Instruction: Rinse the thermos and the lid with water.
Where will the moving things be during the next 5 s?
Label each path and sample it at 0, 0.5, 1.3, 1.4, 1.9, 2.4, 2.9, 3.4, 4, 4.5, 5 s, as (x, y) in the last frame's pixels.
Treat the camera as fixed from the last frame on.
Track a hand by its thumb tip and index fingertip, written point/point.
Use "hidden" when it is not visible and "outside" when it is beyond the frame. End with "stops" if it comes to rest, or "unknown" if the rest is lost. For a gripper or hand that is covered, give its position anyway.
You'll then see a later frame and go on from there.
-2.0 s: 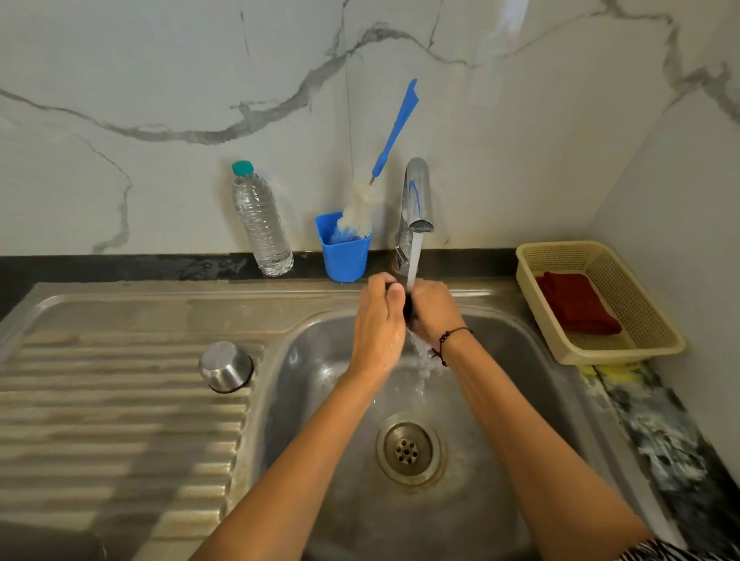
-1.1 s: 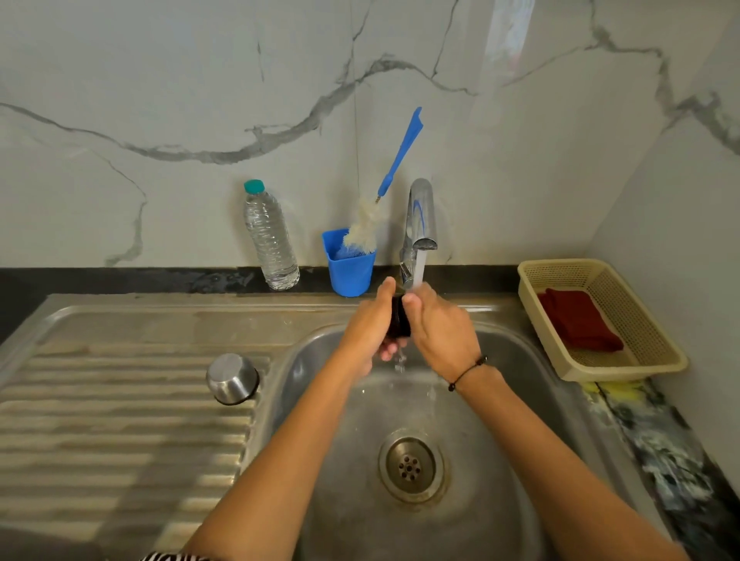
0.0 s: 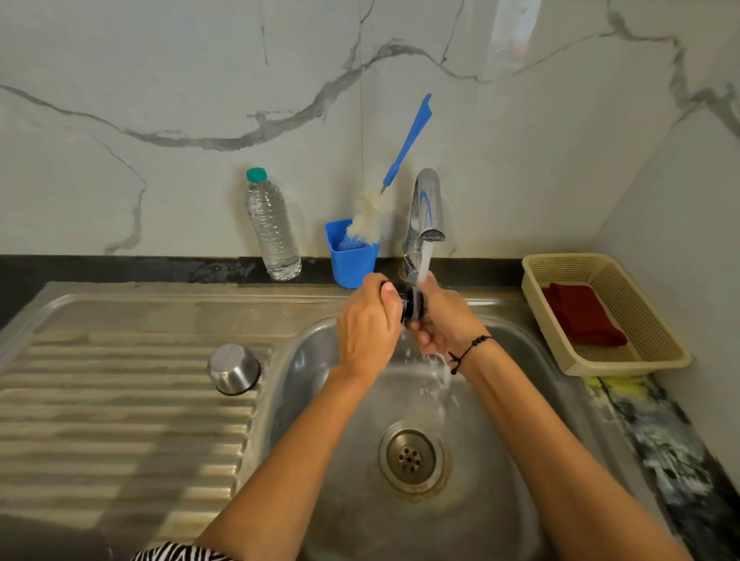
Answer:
black thermos stopper lid: (409, 303) (412, 301) (416, 312) (420, 315) (419, 304) (413, 321) (437, 314) (424, 306) (411, 298) (418, 306) (420, 303)
left hand: (381, 281)/(386, 292) (396, 276)/(403, 293) (403, 284)/(415, 299) (407, 283)/(420, 299) (406, 280)/(417, 290) (394, 278)/(404, 295) (421, 265)/(425, 284) (404, 264)/(412, 274) (398, 274)/(411, 278) (400, 276)/(410, 279) (408, 277)/(418, 279)
right hand: (418, 274)/(405, 310) (415, 275)/(414, 295) (412, 306)/(415, 307) (425, 290)/(432, 310) (426, 274)/(424, 292) (411, 285)/(400, 307) (423, 288)/(408, 303) (423, 268)/(425, 281) (417, 271)/(414, 279) (427, 275)/(406, 288) (428, 275)/(420, 288)

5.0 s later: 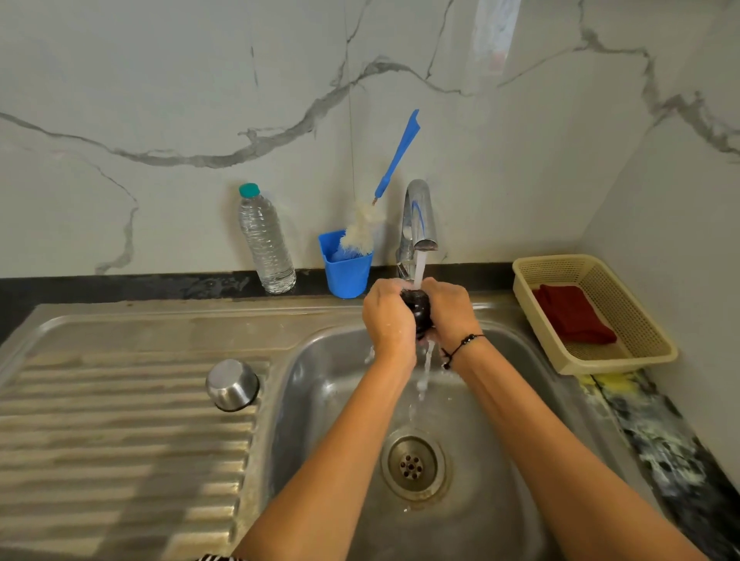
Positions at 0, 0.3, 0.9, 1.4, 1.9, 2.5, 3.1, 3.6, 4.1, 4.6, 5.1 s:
black thermos stopper lid: (416, 311) (412, 318) (410, 315) (421, 317) (409, 310) (404, 302) (401, 305) (409, 313) (415, 307) (405, 311) (417, 308)
left hand: (403, 286)/(413, 288) (405, 290)/(414, 291) (391, 292)/(416, 298) (405, 290)/(417, 296) (399, 296)/(406, 299) (391, 289)/(395, 288) (390, 303)/(399, 302) (398, 310)/(407, 310) (398, 309)/(401, 302) (392, 304)/(385, 299) (413, 313)/(397, 291)
right hand: (422, 283)/(415, 296) (428, 289)/(417, 300) (412, 293)/(414, 290) (421, 279)/(419, 293) (414, 277)/(410, 297) (410, 273)/(393, 270) (403, 295)/(386, 281) (399, 285)/(397, 299) (424, 284)/(403, 283) (406, 317)/(397, 296) (418, 330)/(407, 280)

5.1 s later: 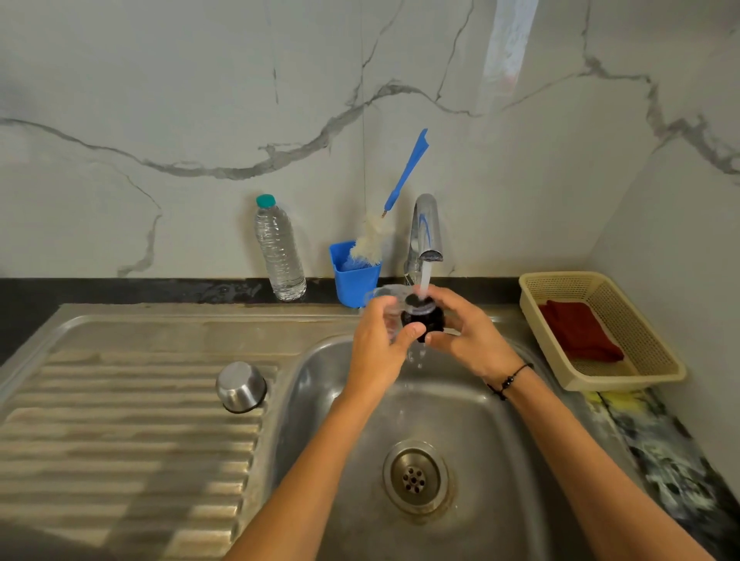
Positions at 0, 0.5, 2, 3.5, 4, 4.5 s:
black thermos stopper lid: (422, 317) (431, 323) (402, 347) (179, 455) (186, 457) (190, 456)
left hand: (418, 322)/(403, 300) (411, 339)/(415, 313) (382, 346)/(387, 320) (163, 477)/(159, 445) (170, 477)/(168, 448) (169, 474)/(169, 451)
right hand: (422, 339)/(413, 290) (425, 350)/(427, 308) (404, 351)/(415, 309) (200, 462)/(179, 435) (206, 461)/(183, 433) (216, 460)/(188, 430)

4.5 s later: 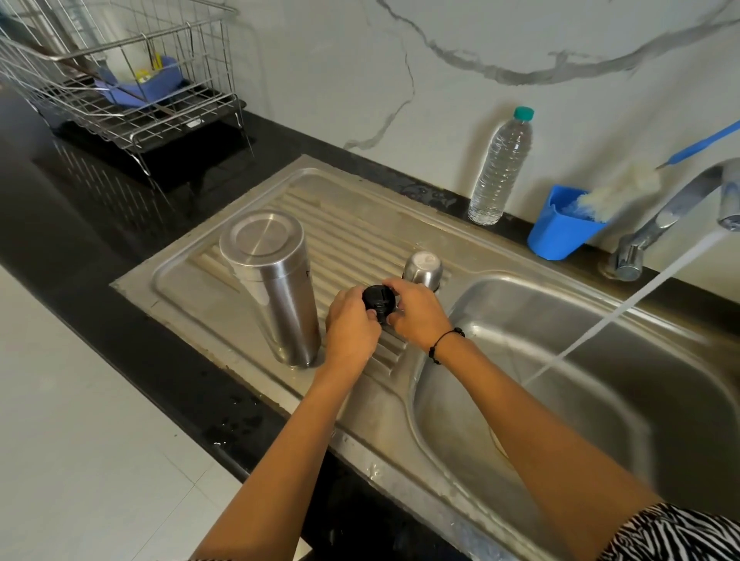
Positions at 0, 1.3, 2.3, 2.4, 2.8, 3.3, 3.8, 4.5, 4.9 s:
small steel thermos cup cap: (422, 272) (525, 264) (629, 301) (623, 306) (634, 286) (643, 290) (624, 305) (611, 300) (606, 302)
left hand: (366, 305)/(367, 291) (535, 239)/(540, 246) (635, 265)/(646, 281) (636, 271)/(647, 289) (634, 254)/(650, 267) (651, 258)/(670, 265) (632, 276)/(643, 281) (639, 274)/(649, 286) (622, 274)/(632, 282)
right hand: (396, 315)/(382, 283) (569, 290)/(555, 261) (633, 338)/(612, 314) (648, 345)/(628, 321) (637, 299)/(622, 292) (648, 303)/(631, 306) (620, 341)/(625, 325) (645, 336)/(615, 315) (610, 335)/(590, 308)

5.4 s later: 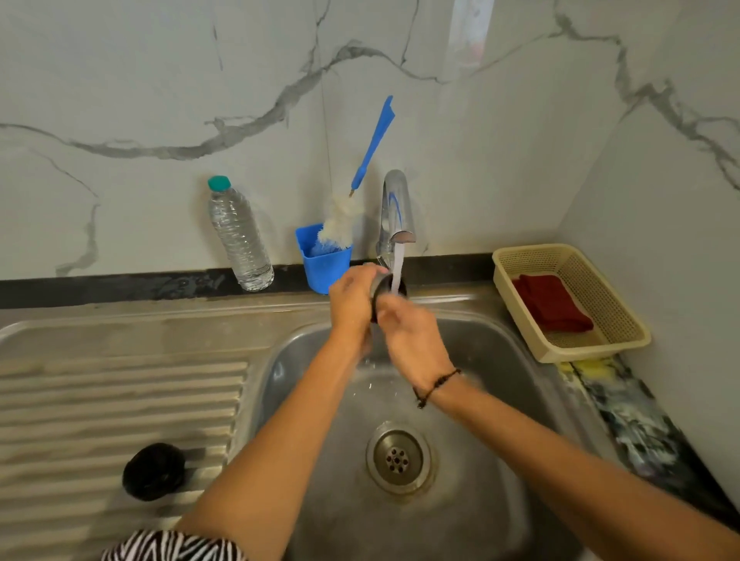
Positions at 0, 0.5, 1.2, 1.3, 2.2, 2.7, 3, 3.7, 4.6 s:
small steel thermos cup cap: (387, 294) (391, 309) (385, 309) (382, 313) (390, 307) (399, 309) (398, 306) (407, 299) (405, 303)
left hand: (379, 271)/(384, 271) (379, 285)/(384, 292) (383, 288)/(400, 296) (378, 291)/(395, 299) (381, 283)/(388, 288) (389, 291)/(403, 291) (377, 278)/(394, 288) (393, 266)/(406, 275) (393, 269)/(402, 284)
right hand: (379, 317)/(362, 324) (398, 351)/(373, 343) (395, 340)/(365, 312) (396, 354)/(366, 328) (391, 359)/(364, 325) (408, 341)/(377, 316) (396, 307)/(381, 317) (411, 282)/(394, 274) (409, 285)/(384, 288)

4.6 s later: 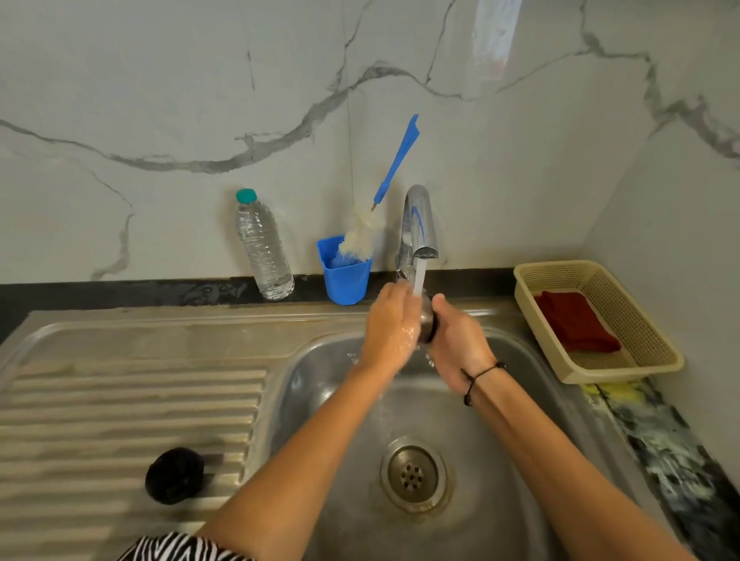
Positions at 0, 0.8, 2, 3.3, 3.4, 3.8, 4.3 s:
small steel thermos cup cap: (424, 318) (431, 312) (418, 315) (422, 309) (414, 315) (398, 319) (412, 320)
left hand: (413, 284)/(422, 298) (413, 278)/(421, 283) (411, 292)/(431, 322) (412, 274)/(422, 273) (401, 278)/(414, 276) (379, 309)/(401, 315) (396, 347)/(407, 342)
right hand: (429, 300)/(404, 302) (425, 288)/(413, 291) (437, 278)/(417, 301) (421, 289)/(410, 284) (421, 291)/(416, 291) (398, 324)/(397, 325) (409, 328)/(403, 326)

